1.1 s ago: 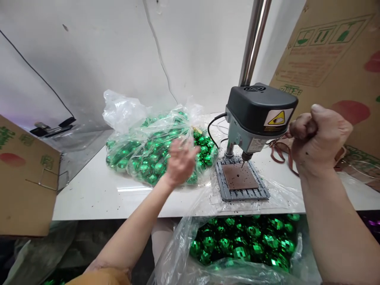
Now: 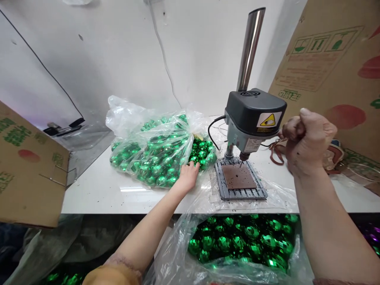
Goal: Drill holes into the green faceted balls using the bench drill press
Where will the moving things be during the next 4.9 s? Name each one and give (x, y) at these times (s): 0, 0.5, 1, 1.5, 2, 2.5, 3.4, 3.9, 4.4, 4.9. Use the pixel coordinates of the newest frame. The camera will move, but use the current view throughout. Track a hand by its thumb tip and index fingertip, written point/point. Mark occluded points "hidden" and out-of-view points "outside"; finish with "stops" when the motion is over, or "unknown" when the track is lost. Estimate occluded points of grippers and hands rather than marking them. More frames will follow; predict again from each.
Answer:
drill press feed lever: (287, 131) (284, 131) (288, 131) (294, 133) (297, 132) (295, 132) (293, 131) (290, 134) (286, 138) (283, 141)
green faceted ball: hidden (194, 170) (206, 162) (220, 172) (225, 173) (234, 167) (241, 170) stops
left hand: (193, 171)/(198, 167) (194, 179)/(199, 174) (202, 159)/(202, 154) (216, 163)/(219, 165) (224, 168)/(218, 165) (237, 166)/(226, 162) (248, 177)/(239, 164) stops
right hand: (300, 114)/(303, 135) (298, 113)/(306, 134) (304, 111)/(305, 134) (311, 108)/(301, 133) (315, 106)/(300, 133) (316, 105)/(300, 132) (317, 105)/(304, 130) (306, 115)/(302, 140) (303, 128)/(302, 151) (297, 141)/(300, 160)

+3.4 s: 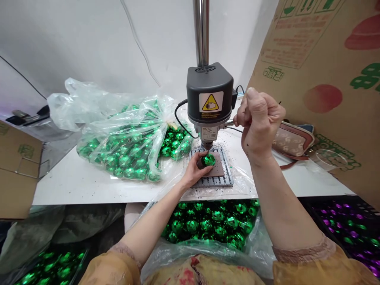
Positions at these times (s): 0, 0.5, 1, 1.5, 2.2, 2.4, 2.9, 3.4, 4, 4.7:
drill press feed lever: (237, 120) (236, 123) (234, 128) (234, 131) (234, 116) stops
green faceted ball: (208, 161) (208, 161) (208, 161) (209, 161) (204, 180) hidden hidden hidden hidden hidden
green faceted ball: hidden hidden hidden hidden hidden hidden (179, 154) (195, 159) (204, 157) (209, 161)
left hand: (214, 167)/(207, 154) (213, 166)/(207, 155) (213, 166)/(207, 155) (213, 165)/(207, 155) (210, 187)/(208, 177) (205, 226)/(207, 213) (177, 159)/(182, 152) (188, 153)/(191, 149) (207, 163)/(203, 150) (213, 165)/(206, 154)
right hand: (255, 85)/(252, 119) (249, 100)/(250, 130) (247, 116)/(251, 142) (242, 132)/(251, 152) (243, 78)/(244, 108) (245, 78)/(245, 109) (245, 78)/(245, 109) (245, 75)/(245, 107) (252, 69)/(248, 107) (254, 68)/(249, 107)

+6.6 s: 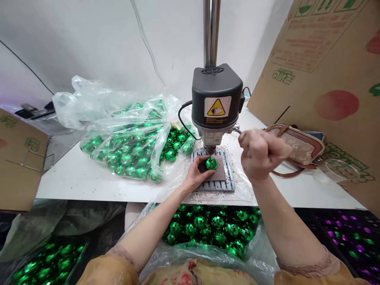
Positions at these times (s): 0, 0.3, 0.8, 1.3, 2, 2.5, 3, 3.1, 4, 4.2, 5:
drill press feed lever: hidden (242, 126) (241, 127) (242, 125) (246, 125) (245, 126) (242, 131) (242, 132) (240, 139) (242, 130) (240, 126)
green faceted ball: (211, 165) (206, 168) (187, 227) hidden hidden hidden hidden hidden hidden hidden hidden
green faceted ball: hidden hidden hidden (174, 150) (206, 160) (210, 163) (211, 164) (211, 164) (210, 165) (210, 164) hidden
left hand: (216, 170)/(209, 158) (212, 172)/(206, 162) (189, 224)/(193, 217) (180, 154)/(178, 147) (209, 164)/(202, 155) (217, 168)/(209, 157) (216, 170)/(209, 158) (217, 170)/(209, 158) (216, 170)/(209, 158) (217, 169)/(209, 158) (177, 155)/(181, 149)

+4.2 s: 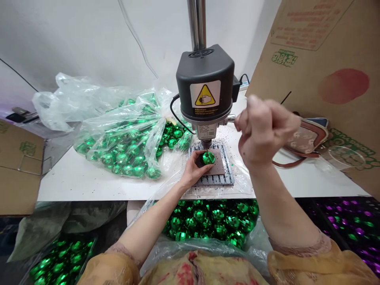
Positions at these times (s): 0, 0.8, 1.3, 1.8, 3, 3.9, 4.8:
green faceted ball: hidden hidden (174, 143) (192, 152) (208, 157) stops
left hand: (215, 164)/(206, 153) (173, 151)/(178, 145) (173, 139)/(172, 138) (191, 149)/(186, 146) (212, 164)/(205, 153) stops
right hand: (248, 103)/(250, 134) (252, 74)/(250, 111) (253, 77)/(251, 114) (256, 77)/(253, 116) (257, 80)/(255, 119) (250, 119)/(256, 144) (243, 132)/(253, 153)

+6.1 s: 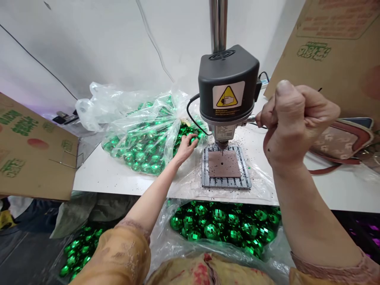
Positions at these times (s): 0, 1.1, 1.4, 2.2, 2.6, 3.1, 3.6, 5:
drill press feed lever: (259, 120) (264, 120) (262, 119) (260, 125) (259, 127) (263, 113) (259, 116) (264, 118)
green faceted ball: (194, 140) (220, 159) (222, 160) (223, 159) (223, 160) (221, 161) hidden hidden
left hand: (200, 139)/(198, 137) (227, 164)/(220, 151) (229, 165)/(222, 150) (229, 165)/(221, 152) (230, 165)/(221, 152) (229, 164)/(220, 153) (199, 230)/(202, 217) (223, 161)/(218, 147)
right hand: (280, 85)/(277, 121) (287, 85)/(279, 126) (281, 91)/(278, 128) (271, 128)/(280, 152) (265, 140)/(278, 157) (281, 65)/(277, 110) (279, 64)/(280, 108) (288, 73)/(280, 117)

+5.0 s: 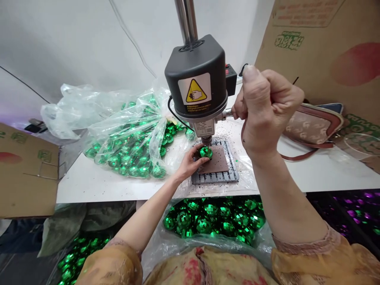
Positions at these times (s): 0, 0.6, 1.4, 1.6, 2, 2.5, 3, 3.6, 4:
drill press feed lever: (235, 112) (234, 115) (234, 121) (233, 121) (233, 102) (230, 103) (229, 102) (230, 103) (233, 105)
green faceted ball: (205, 153) (210, 156) (211, 156) (210, 157) (207, 158) (179, 213) hidden hidden hidden
green faceted ball: hidden hidden hidden hidden hidden hidden hidden (178, 136) (197, 150)
left hand: (210, 157)/(205, 144) (217, 162)/(209, 149) (217, 163)/(209, 149) (217, 162)/(209, 149) (213, 164)/(205, 151) (183, 221)/(180, 210) (172, 144)/(180, 138) (172, 129)/(177, 126) (194, 147)/(194, 142)
right hand: (249, 64)/(250, 111) (250, 79)/(251, 121) (244, 125)/(255, 147) (242, 113)/(252, 143) (237, 47)/(246, 81) (234, 46)/(243, 87) (238, 48)/(244, 89) (242, 46)/(243, 94) (243, 42)/(246, 94)

